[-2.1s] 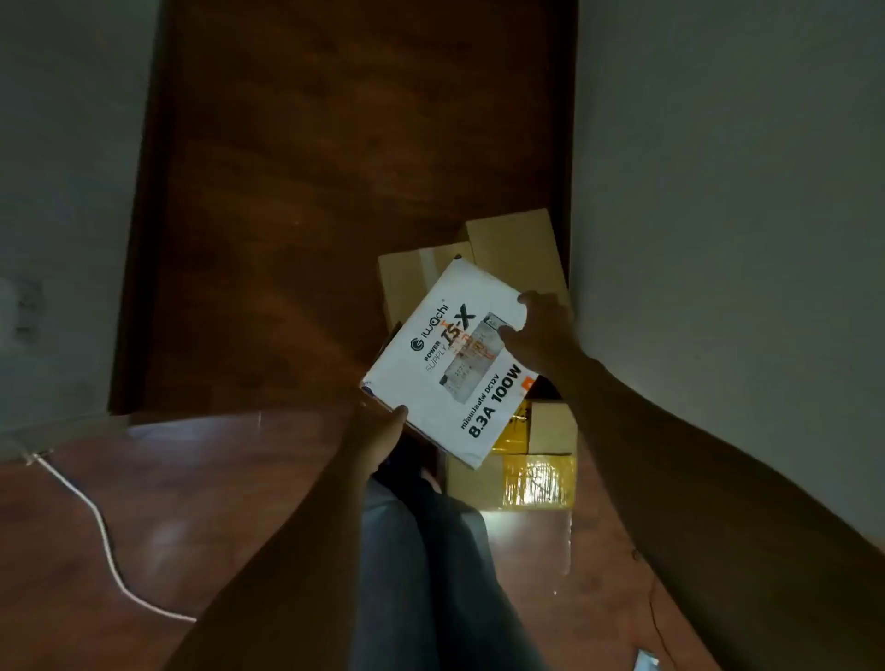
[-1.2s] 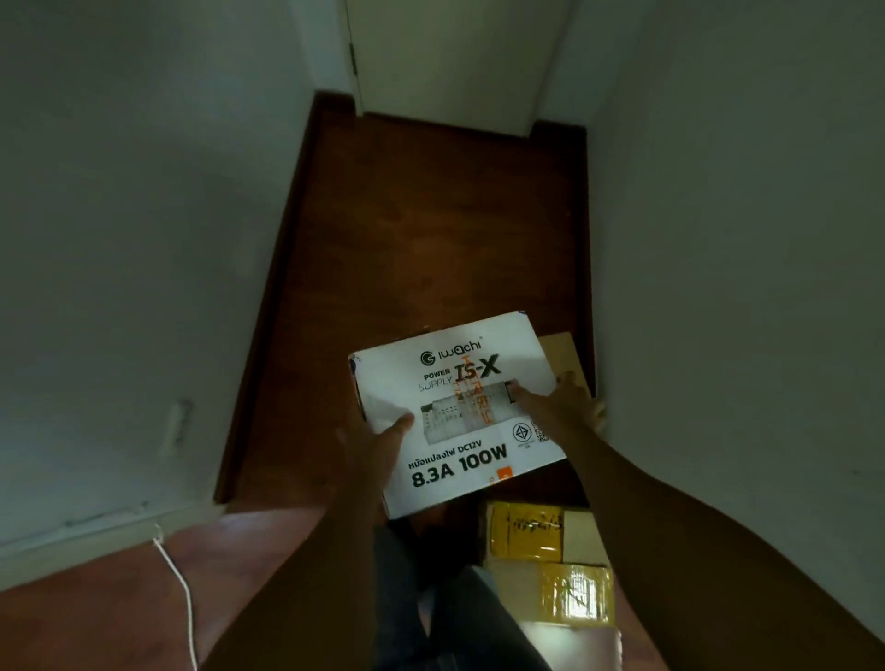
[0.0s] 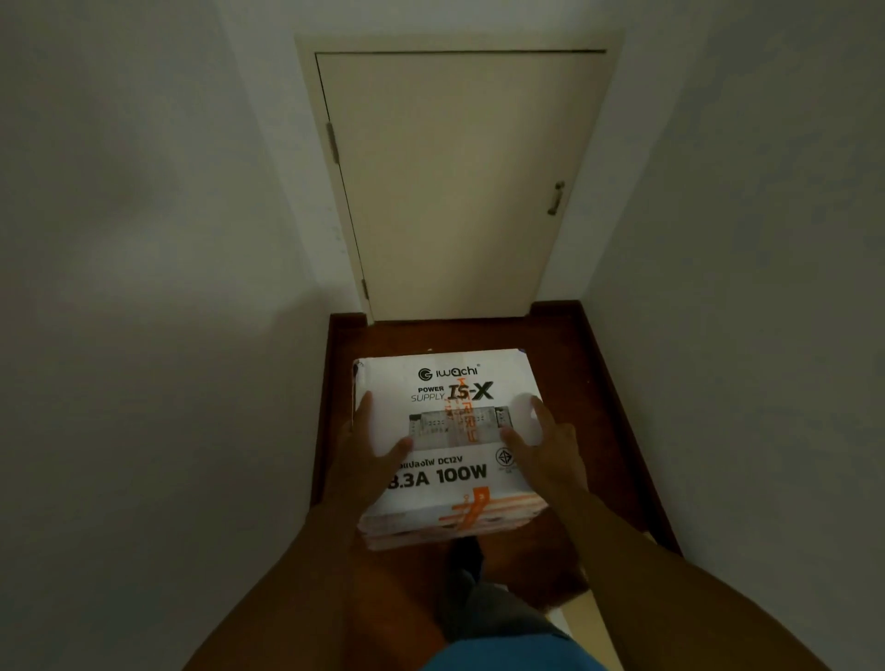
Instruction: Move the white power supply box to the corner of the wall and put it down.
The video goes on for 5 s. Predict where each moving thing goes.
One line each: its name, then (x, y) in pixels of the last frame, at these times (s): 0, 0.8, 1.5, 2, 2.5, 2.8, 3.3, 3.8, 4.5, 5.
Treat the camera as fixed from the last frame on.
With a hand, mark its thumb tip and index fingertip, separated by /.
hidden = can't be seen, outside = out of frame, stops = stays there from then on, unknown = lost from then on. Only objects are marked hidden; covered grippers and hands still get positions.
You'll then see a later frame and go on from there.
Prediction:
white power supply box with orange tape: (449, 443) (423, 264) (408, 278) (400, 331) (378, 376) (385, 375) (401, 378) (404, 375) (397, 340) (396, 332)
left hand: (411, 438)/(366, 391) (394, 260)/(357, 250) (409, 289)/(373, 315) (405, 346)/(378, 371) (367, 395)/(347, 409) (366, 392)/(346, 399) (375, 391)/(354, 394) (373, 390)/(354, 393) (372, 339)/(354, 340) (371, 330)/(355, 332)
right hand: (503, 427)/(536, 396) (455, 244)/(470, 228) (404, 252)/(386, 241) (398, 304)/(381, 293) (368, 356)/(357, 343) (370, 361)/(356, 355) (375, 363)/(360, 361) (376, 362)/(361, 361) (372, 317)/(361, 308) (371, 308)/(361, 303)

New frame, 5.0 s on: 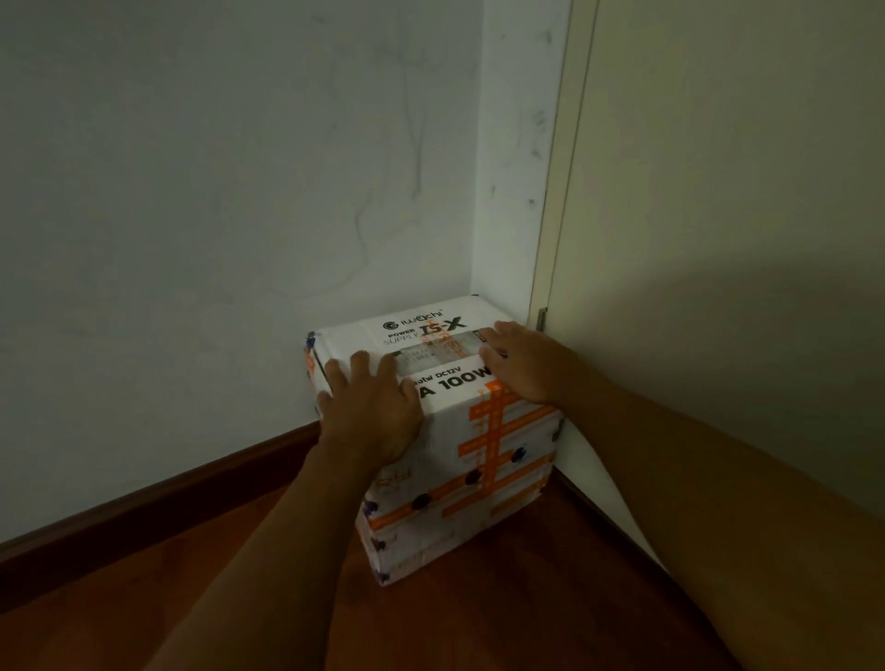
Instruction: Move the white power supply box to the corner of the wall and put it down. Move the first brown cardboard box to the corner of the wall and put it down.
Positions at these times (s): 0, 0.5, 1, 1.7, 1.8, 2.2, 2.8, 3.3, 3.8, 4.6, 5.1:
brown cardboard box with white tape strip: hidden hidden hidden hidden hidden hidden hidden outside outside (225, 569) (227, 552)
left hand: (410, 376)/(389, 355) (112, 479)/(127, 442) unknown
right hand: (481, 348)/(483, 333) (287, 372)/(297, 368) unknown

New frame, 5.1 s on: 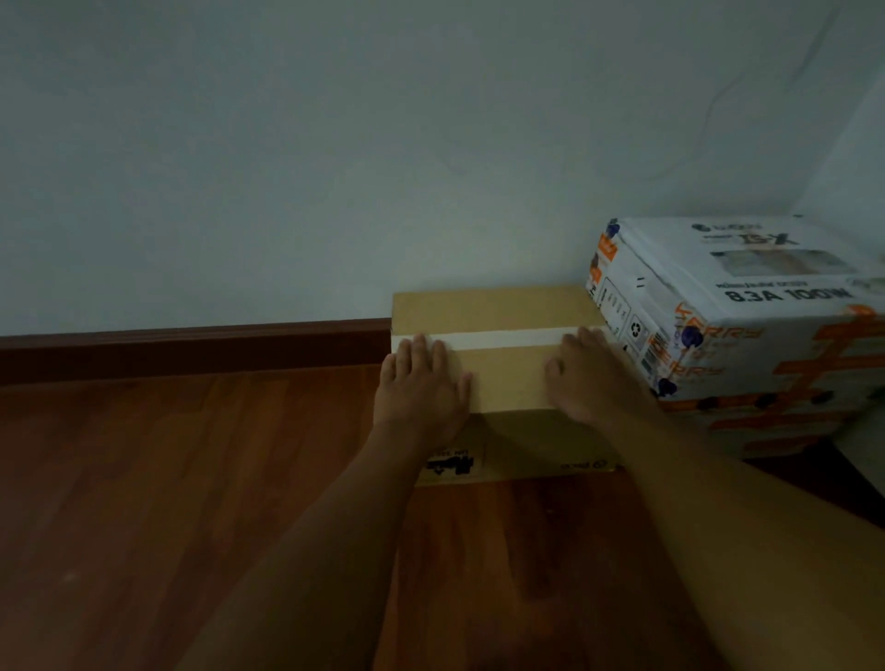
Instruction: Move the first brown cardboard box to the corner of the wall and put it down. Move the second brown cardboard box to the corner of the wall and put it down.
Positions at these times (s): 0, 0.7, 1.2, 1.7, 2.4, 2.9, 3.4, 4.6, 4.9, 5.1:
brown cardboard box with white tape strip: (505, 380) (535, 459) stops
worn cardboard box with yellow tape and handwriting: hidden hidden hidden hidden hidden outside outside outside (57, 367) (315, 260)
left hand: (467, 373)/(437, 340) outside unknown
right hand: (549, 355)/(568, 329) outside unknown

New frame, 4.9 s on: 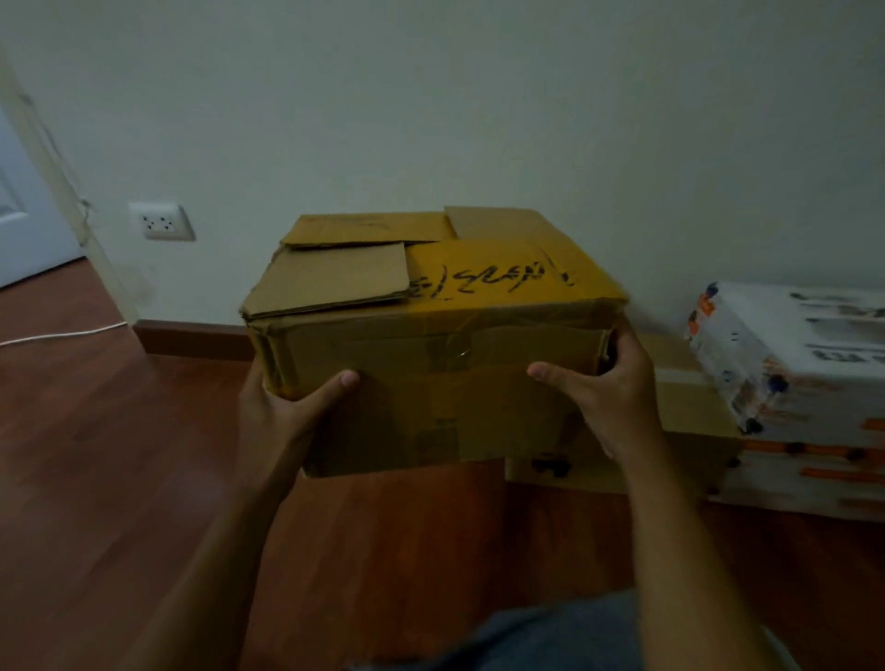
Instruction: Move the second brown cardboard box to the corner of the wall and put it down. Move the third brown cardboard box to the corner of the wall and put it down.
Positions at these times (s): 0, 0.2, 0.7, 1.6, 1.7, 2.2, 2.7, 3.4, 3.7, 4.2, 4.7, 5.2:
worn cardboard box with yellow tape and handwriting: (436, 332) (572, 295) (706, 335) (676, 301) (673, 304) (781, 249) stops
plain brown PICO cardboard box: outside outside outside outside outside outside outside outside outside outside outside (425, 177)
left hand: (351, 378)/(317, 329) (456, 343)/(411, 298) (587, 366)/(543, 320) (611, 379)/(587, 272) (610, 379)/(586, 273) (459, 375)/(453, 326) outside unknown
right hand: (532, 365)/(574, 310) (643, 336)/(692, 283) (750, 386)/(799, 335) (679, 325)/(785, 290) (678, 327)/(784, 289) (497, 359)/(491, 344) outside outside outside outside outside/(3, 351) (643, 30)/(634, 55)

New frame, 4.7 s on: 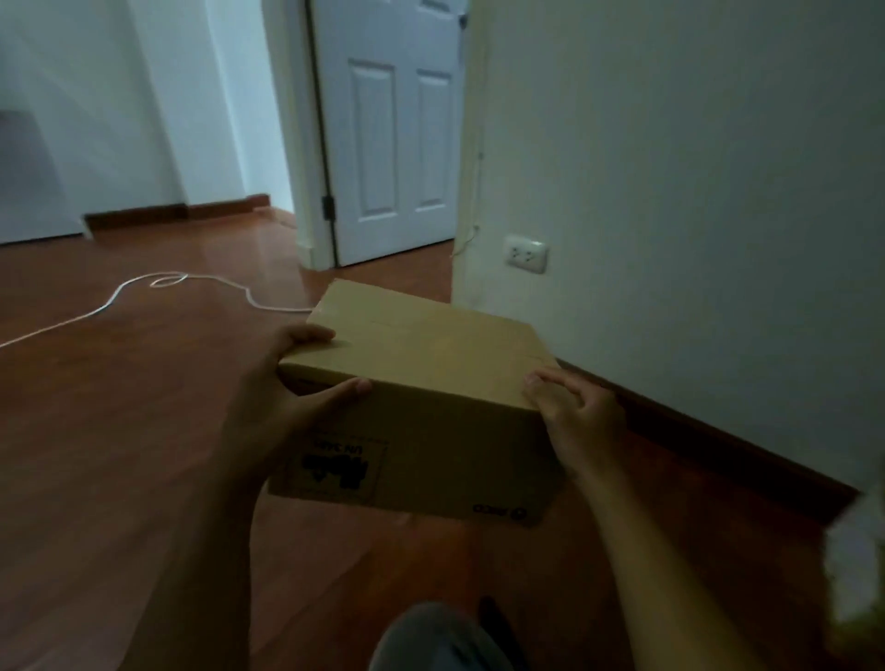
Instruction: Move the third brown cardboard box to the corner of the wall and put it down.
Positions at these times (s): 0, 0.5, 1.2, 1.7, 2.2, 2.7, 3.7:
plain brown PICO cardboard box: (422, 401) outside hidden hidden hidden hidden outside
left hand: (367, 386)/(338, 334) outside unknown
right hand: (527, 375)/(533, 367) outside unknown

